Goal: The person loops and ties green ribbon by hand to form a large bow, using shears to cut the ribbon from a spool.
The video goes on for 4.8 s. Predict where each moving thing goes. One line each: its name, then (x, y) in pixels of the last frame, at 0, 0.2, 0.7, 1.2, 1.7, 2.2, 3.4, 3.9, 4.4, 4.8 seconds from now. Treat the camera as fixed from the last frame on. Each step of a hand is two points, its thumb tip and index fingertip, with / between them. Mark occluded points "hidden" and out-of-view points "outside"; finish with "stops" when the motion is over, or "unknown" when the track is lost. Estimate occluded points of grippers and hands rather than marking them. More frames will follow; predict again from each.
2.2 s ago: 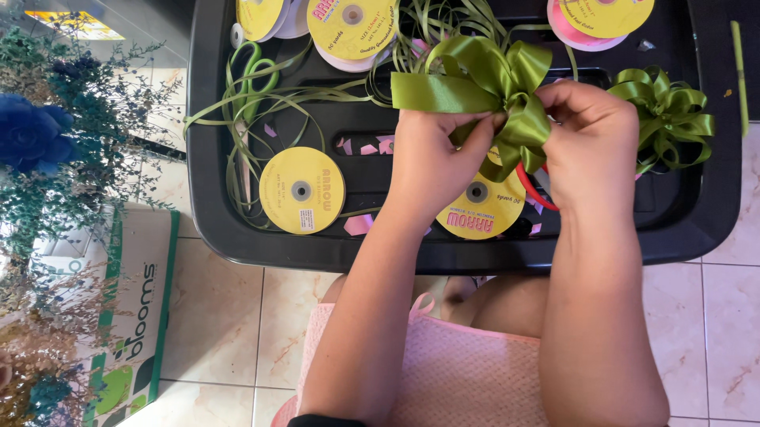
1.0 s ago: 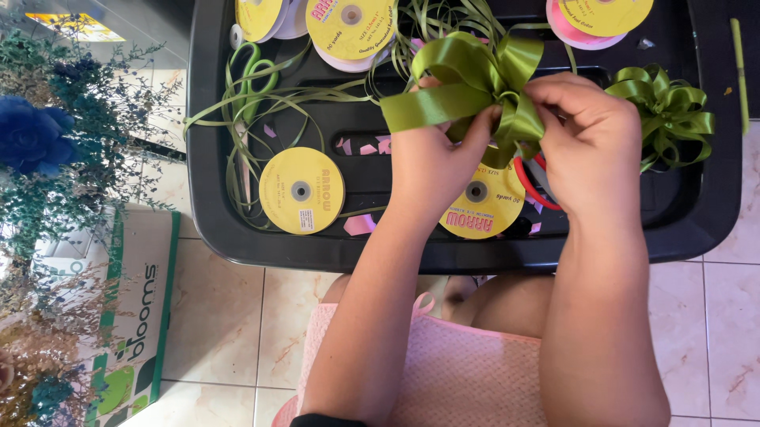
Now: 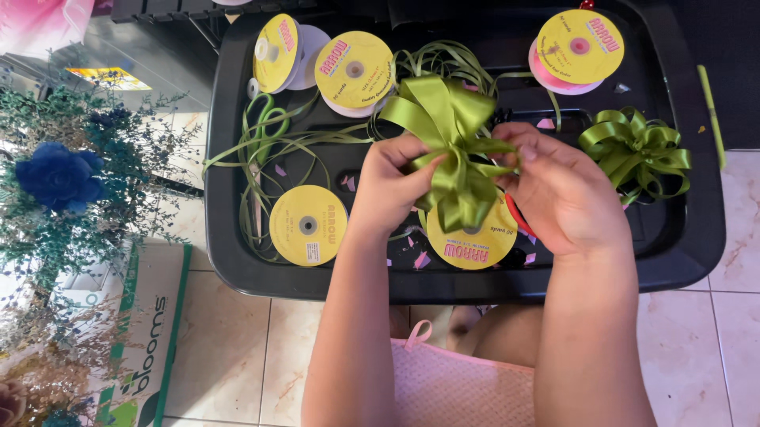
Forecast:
large green satin ribbon bow: (451, 145) (459, 147) (406, 139) (398, 138) (409, 126) (400, 123) (453, 150) (464, 157) (427, 136) (444, 136)
thin green ribbon strip: hidden hidden hidden hidden hidden hidden hidden (510, 170) (529, 137) (510, 143)
left hand: (449, 158)/(451, 159) (454, 159)/(454, 165) (406, 152)/(402, 158) (390, 147)/(389, 156) (400, 136)/(400, 149) (395, 128)/(395, 140) (448, 164)/(442, 163) (446, 169)/(445, 165) (425, 152)/(415, 163) (439, 153)/(437, 158)
right hand: (519, 156)/(504, 154) (527, 151)/(500, 143) (504, 136)/(493, 125) (444, 152)/(445, 150) (526, 118)/(535, 109) (436, 235)/(438, 224) (474, 179)/(460, 165) (492, 170)/(486, 164) (580, 138)/(585, 131) (539, 131)/(520, 126)

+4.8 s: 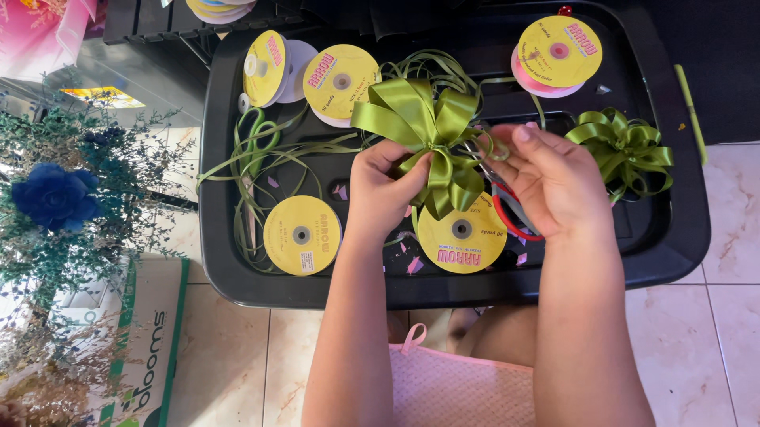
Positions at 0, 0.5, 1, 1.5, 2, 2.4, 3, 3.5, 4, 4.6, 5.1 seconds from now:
large green satin ribbon bow: (430, 142) (442, 148) (439, 149) (444, 151) (436, 148) (434, 146) (431, 128) (441, 136) stops
thin green ribbon strip: (493, 147) (481, 155) (482, 151) (476, 161) (463, 160) (497, 157) (437, 104) (473, 147) (464, 159) (468, 160) (459, 156)
left hand: (425, 159)/(424, 163) (443, 165)/(431, 182) (440, 166)/(429, 179) (443, 167)/(437, 173) (436, 164)/(430, 174) (434, 159)/(422, 178) (441, 147)/(432, 175) (455, 156)/(446, 176) (449, 156)/(442, 174) (452, 161)/(446, 175) (446, 161)/(439, 174)
right hand: (520, 134)/(502, 130) (480, 160)/(483, 152) (496, 159)/(488, 166) (480, 166)/(486, 129) (473, 162)/(473, 152) (552, 165)/(543, 163) (439, 159)/(460, 154) (476, 149)/(486, 132) (463, 163)/(470, 152) (473, 160)/(468, 152) (463, 169)/(467, 157)

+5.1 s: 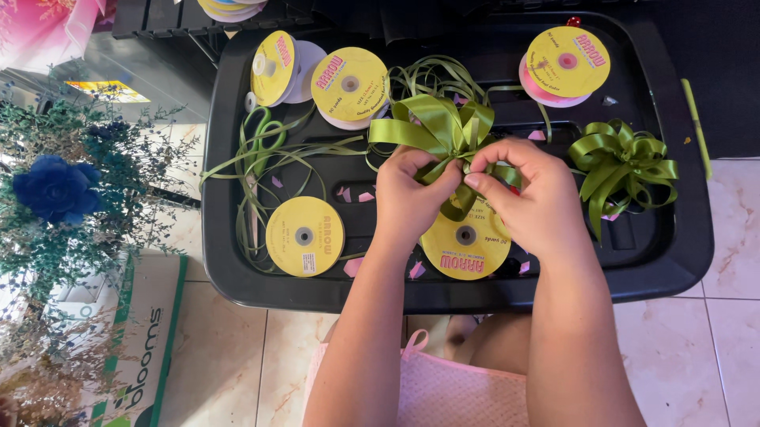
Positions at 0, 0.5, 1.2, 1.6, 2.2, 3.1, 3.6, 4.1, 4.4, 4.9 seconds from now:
large green satin ribbon bow: (449, 142) (463, 145) (484, 162) (485, 184) (485, 180) (381, 151) (336, 175) (413, 155) (420, 154) (415, 160)
thin green ribbon strip: (467, 164) (430, 163) hidden hidden hidden (459, 157) (443, 165) (469, 151) (472, 156) (525, 157)
left hand: (453, 168)/(445, 181) (465, 182)/(455, 195) (474, 214)/(467, 209) (473, 205)/(467, 204) (475, 202)/(486, 179) (383, 156)/(383, 145) (332, 202)/(341, 157) (410, 168)/(413, 149) (415, 165)/(418, 152) (410, 170)/(415, 154)
right hand: (470, 176)/(475, 165) (460, 176)/(470, 176) (488, 192)/(513, 94) (514, 180)/(505, 147) (498, 198)/(491, 168) (512, 151)/(510, 147) (497, 154)/(498, 152) (499, 155)/(484, 133) (496, 175)/(490, 161) (556, 154)/(535, 127)

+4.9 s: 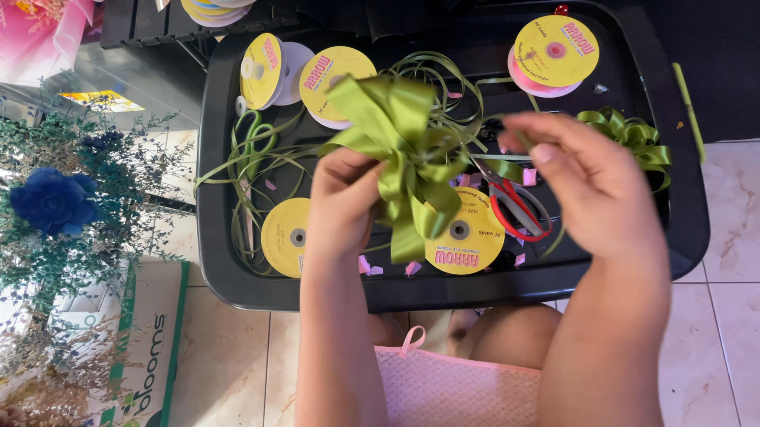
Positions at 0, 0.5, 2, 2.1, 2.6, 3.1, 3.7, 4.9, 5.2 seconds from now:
large green satin ribbon bow: (401, 157) (449, 197) (437, 168) (437, 171) (451, 200) (439, 167) (446, 170) (459, 166) (466, 171)
thin green ribbon strip: (511, 148) hidden (470, 171) (467, 175) (499, 191) hidden hidden hidden (511, 116)
left hand: (396, 166)/(401, 150) (442, 214)/(456, 188) (434, 178)/(415, 194) (435, 181)/(427, 191) (444, 206)/(439, 215) (443, 178)/(453, 155) (444, 179)/(451, 160) (461, 180)/(463, 155) (468, 186)/(474, 166)
right hand: (541, 145)/(519, 118) (459, 195)/(448, 182) (480, 182)/(470, 167) (482, 180)/(467, 171) (491, 195)/(484, 196) (470, 163)/(453, 174) (493, 139)/(492, 164) (464, 158)/(466, 147) (510, 119)/(504, 125)

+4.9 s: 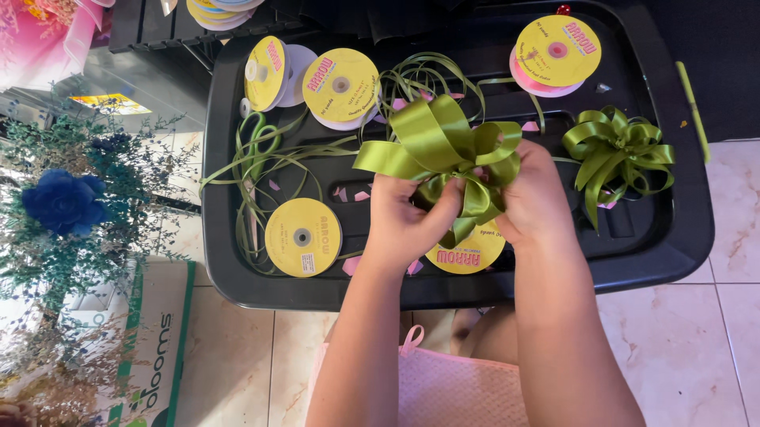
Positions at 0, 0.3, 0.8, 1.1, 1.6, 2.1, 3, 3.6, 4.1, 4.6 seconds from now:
large green satin ribbon bow: (457, 166) (464, 171) (460, 176) (455, 175) (459, 179) (448, 173) (440, 169) (431, 169) (430, 167) (445, 186)
thin green ribbon strip: hidden (508, 116) (476, 183) hidden hidden hidden (517, 135) (511, 145) (474, 157) (496, 129)
left hand: (459, 180)/(461, 155) (466, 185)/(472, 166) (464, 187)/(474, 160) (459, 188)/(469, 162) (456, 193)/(467, 170) (446, 185)/(454, 162) (441, 180)/(450, 163) (432, 178)/(436, 161) (432, 175)/(436, 157) (446, 197)/(452, 177)
right hand: (463, 158)/(465, 148) (507, 120)/(501, 125) (482, 150)/(508, 127) (483, 145)/(484, 143) (480, 178)/(478, 168) (490, 181)/(479, 164) (554, 107)/(523, 127) (541, 117)/(521, 131) (473, 154)/(473, 150) (471, 156)/(479, 147)

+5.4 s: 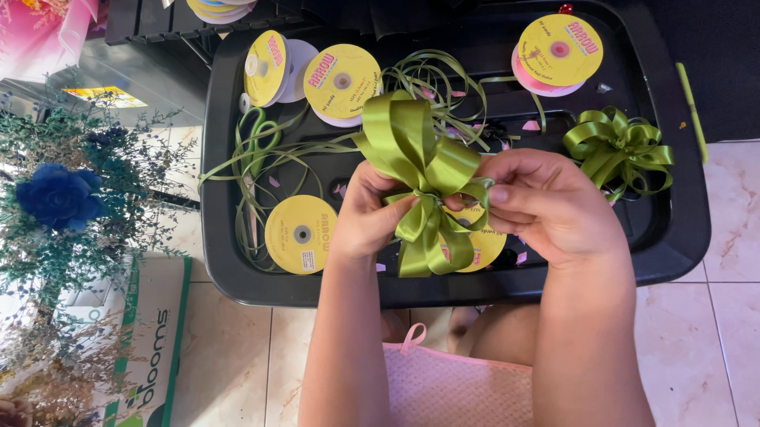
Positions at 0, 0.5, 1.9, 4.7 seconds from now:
large green satin ribbon bow: (425, 187) (434, 193) (465, 195) (501, 211)
thin green ribbon strip: (477, 186) (489, 193) (528, 143) (556, 265)
left hand: (426, 206)/(435, 185) (435, 209)/(442, 187) (465, 205)/(473, 200) (514, 201)/(513, 189)
right hand: (489, 195)/(483, 186) (508, 181)/(496, 192) (532, 131)/(530, 135) unknown

